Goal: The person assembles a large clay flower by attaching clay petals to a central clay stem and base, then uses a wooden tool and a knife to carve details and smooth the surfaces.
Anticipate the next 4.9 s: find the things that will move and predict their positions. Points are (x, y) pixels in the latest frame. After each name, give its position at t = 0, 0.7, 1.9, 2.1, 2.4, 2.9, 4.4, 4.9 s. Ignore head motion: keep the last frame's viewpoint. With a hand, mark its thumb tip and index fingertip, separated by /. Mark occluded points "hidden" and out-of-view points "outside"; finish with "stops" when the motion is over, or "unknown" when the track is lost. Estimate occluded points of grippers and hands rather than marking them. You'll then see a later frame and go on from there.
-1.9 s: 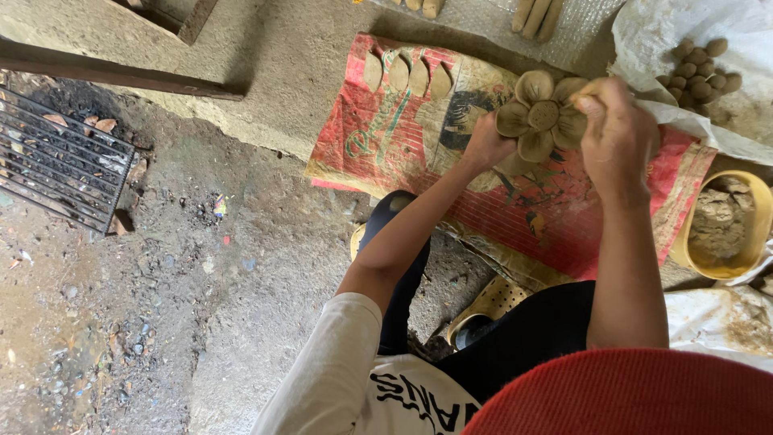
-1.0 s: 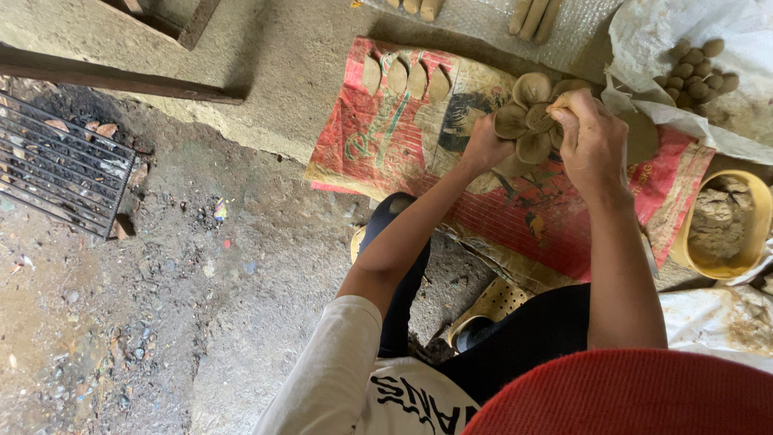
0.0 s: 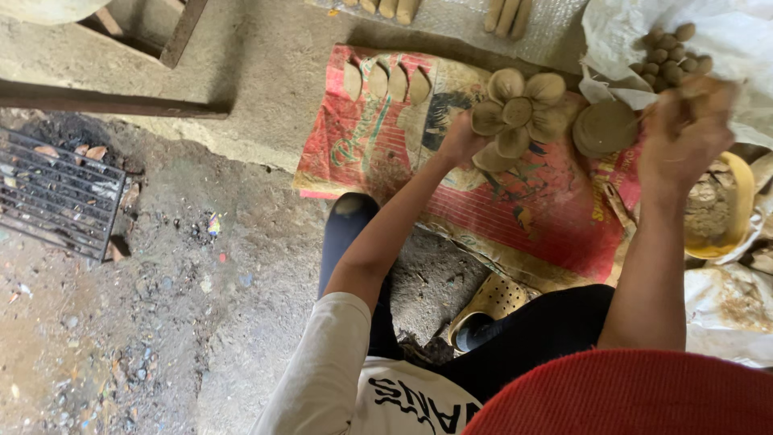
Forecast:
large clay flower on stem and base: (517, 116) (506, 121) (477, 93) (449, 87) (388, 121) (350, 141) (369, 172) (384, 152)
knife with wooden handle: (617, 205) hidden outside (762, 255) (699, 210) (465, 226) hidden (318, 392)
left hand: (499, 132)/(498, 114) (489, 136)/(500, 127) (461, 122)/(472, 107) (432, 127)/(446, 104) (380, 172)/(389, 141) (351, 191)/(358, 155) (348, 179)/(394, 174) (368, 169)/(397, 153)
right hand: (668, 102)/(676, 90) (592, 167)/(597, 155) (766, 250)/(770, 248) (741, 244)/(746, 244) (706, 192)/(711, 184) (493, 177)/(486, 175) (425, 239)/(395, 210) (399, 258)/(368, 226)

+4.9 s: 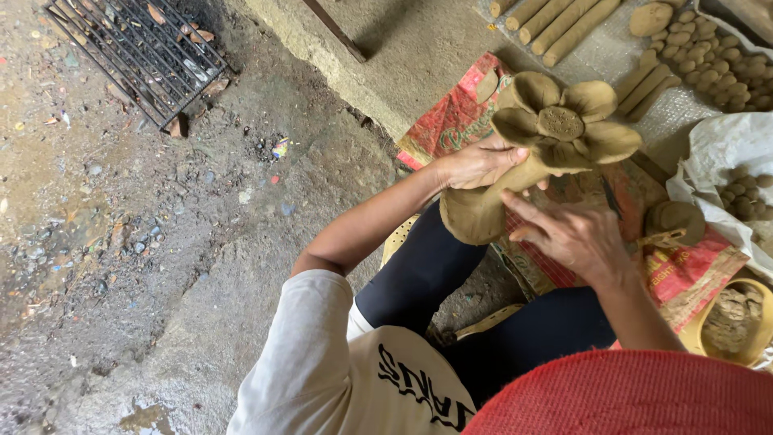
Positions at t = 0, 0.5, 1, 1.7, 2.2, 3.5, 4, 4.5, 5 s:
large clay flower on stem and base: (543, 143) (531, 142) (531, 147) (535, 150) (551, 140) (521, 155) (516, 152) (491, 117) (475, 126)
knife with wooden handle: (655, 239) (655, 239) (655, 239) (655, 239) (655, 239) (655, 239) (753, 221) (602, 224) (570, 240)
left hand: (523, 150)/(551, 149) (521, 131)/(553, 134) (532, 136)/(564, 140) (535, 138)/(567, 144) (530, 164)/(537, 134) (495, 185)/(503, 165) (486, 177)/(494, 162) (471, 152)/(488, 141) (483, 169)/(488, 165)
right hand: (510, 235)/(505, 195) (559, 191)/(587, 178) (572, 145)/(579, 121) (580, 151)/(597, 127) (522, 227)/(510, 195) (639, 250)/(642, 255) (651, 222)/(663, 221) (544, 210)/(560, 208) (528, 216)/(539, 212)

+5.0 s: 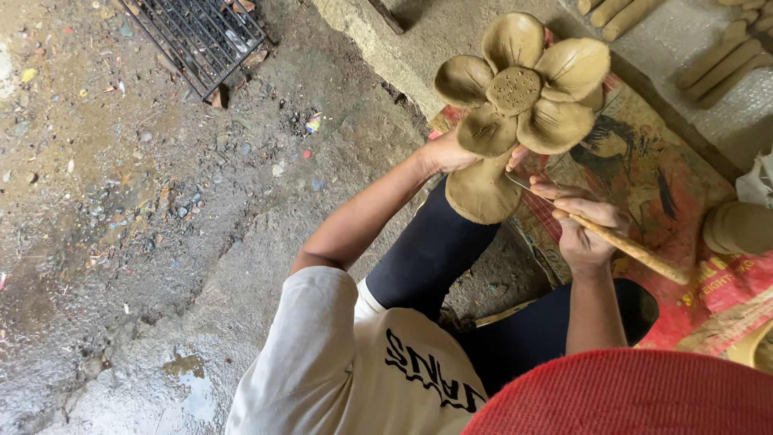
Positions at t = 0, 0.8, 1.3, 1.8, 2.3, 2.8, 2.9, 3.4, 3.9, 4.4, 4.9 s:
large clay flower on stem and base: (512, 104) (495, 97) (501, 105) (524, 123) (521, 122) (536, 134) (535, 136) (528, 128) (537, 135) (546, 150) (545, 160)
knife with wooden handle: (598, 232) (568, 229) (571, 224) (558, 241) (570, 230) (571, 234) (568, 242) (597, 239) (583, 230) (567, 254) (597, 265)
left hand: (515, 151)/(522, 148) (509, 137)/(513, 141) (509, 146)/(520, 123) (498, 125)/(521, 121) (519, 162)/(527, 128) (516, 163)/(530, 140) (514, 160)/(530, 143) (521, 170)/(534, 141) (524, 176)/(538, 151) (522, 185)/(539, 155) (522, 174)/(534, 161)
right hand: (559, 204)/(572, 201) (525, 192)/(525, 188) (515, 195)/(522, 193) (506, 218)/(509, 215) (525, 204)/(529, 202) (522, 210)/(526, 206) (519, 215)/(525, 213) (545, 207)/(546, 205) (529, 204)/(532, 196) (524, 216)/(529, 215) (535, 228)/(540, 220)

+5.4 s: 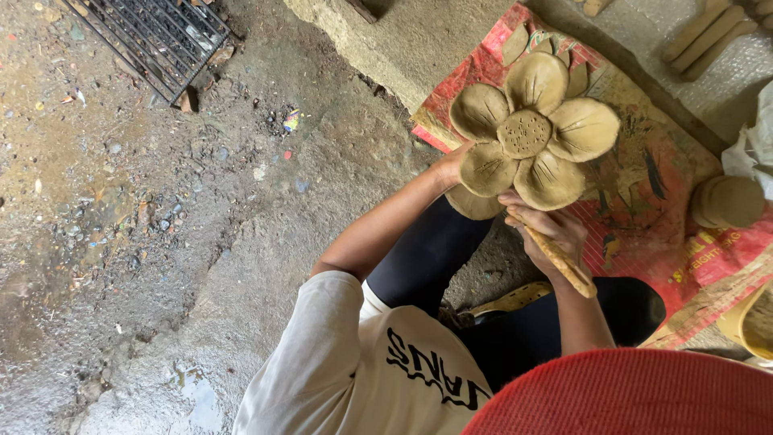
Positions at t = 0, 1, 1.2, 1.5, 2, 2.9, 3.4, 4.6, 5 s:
large clay flower on stem and base: (523, 138) (495, 113) (495, 113) (511, 113) (521, 118) (510, 123) (466, 144) (516, 115) (522, 108)
knife with wooden handle: (551, 253) (646, 167) (653, 188) (644, 188) stops
leaf-shaped clay piece: (577, 79) (577, 79) (577, 79) (577, 79) (577, 79) (577, 79) (577, 79) (533, 166) (535, 155)
left hand: (496, 150)/(509, 136) (483, 159)/(496, 128) (486, 160)/(498, 127) (496, 151)/(503, 115) (494, 154)/(507, 131) (490, 161)/(495, 144) (455, 177)/(463, 156) (489, 166)/(505, 138) (492, 166)/(510, 114)
right hand: (507, 212)/(512, 205) (620, 173)/(635, 174) (621, 193)/(661, 191) (578, 173)/(581, 163) (484, 182)/(499, 159) (488, 176)/(504, 148) (588, 105)/(593, 93) (531, 166)/(552, 135) (522, 161)/(535, 144)

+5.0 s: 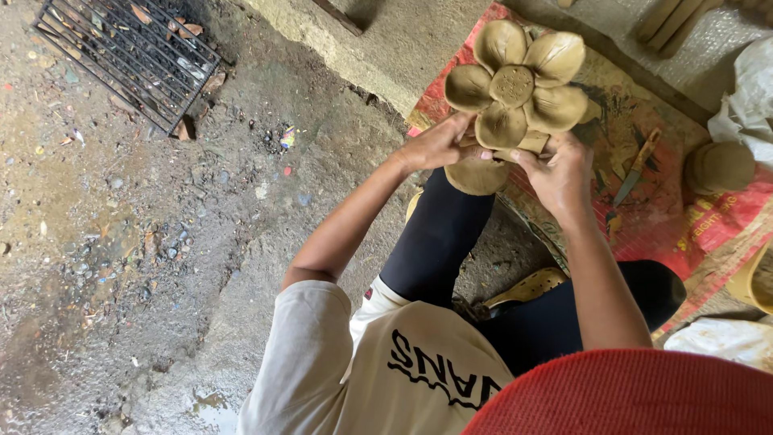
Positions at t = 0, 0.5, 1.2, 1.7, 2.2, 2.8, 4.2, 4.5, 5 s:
large clay flower on stem and base: (510, 99) (503, 97) (515, 101) (529, 98) (531, 102) (536, 102) (520, 105) (519, 105) (512, 105)
leaf-shaped clay piece: (528, 144) (531, 140) (528, 148) (526, 152) (522, 159) hidden (519, 159) (527, 157) (518, 167)
right hand: (516, 152)/(527, 133) (524, 140)/(531, 127) (508, 161)/(521, 127) (503, 163)/(529, 102) (509, 159)/(529, 103) (504, 165)/(533, 106) (512, 166)/(537, 131) (513, 149)/(536, 120) (536, 151)/(533, 119)

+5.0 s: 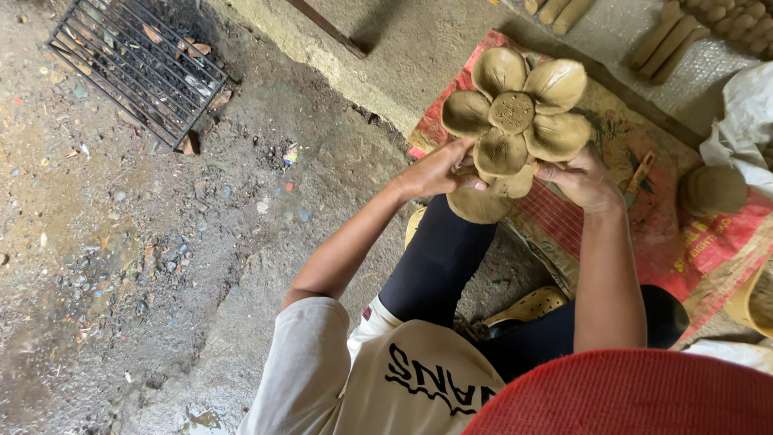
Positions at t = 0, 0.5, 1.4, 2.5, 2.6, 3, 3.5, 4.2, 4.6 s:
large clay flower on stem and base: (510, 123) (504, 127) (489, 124) (497, 125) (493, 126) (489, 131) (429, 139) (392, 133) (394, 133)
leaf-shaped clay piece: (517, 182) (512, 186) (512, 171) (515, 175) (509, 176) (508, 179) (474, 183) (451, 183) (455, 180)
left hand: (484, 187)/(497, 134) (477, 164)/(489, 127) (468, 155)/(481, 135) (469, 155)/(478, 138) (468, 154)/(478, 137) (460, 155)/(471, 144) (420, 167)/(426, 143) (411, 140)/(429, 126) (462, 160)/(467, 137)
right hand: (534, 167)/(530, 136) (509, 209)/(530, 169) (486, 222)/(503, 191) (480, 209)/(491, 186) (475, 219)/(482, 195) (499, 241)/(501, 216) outside outside outside

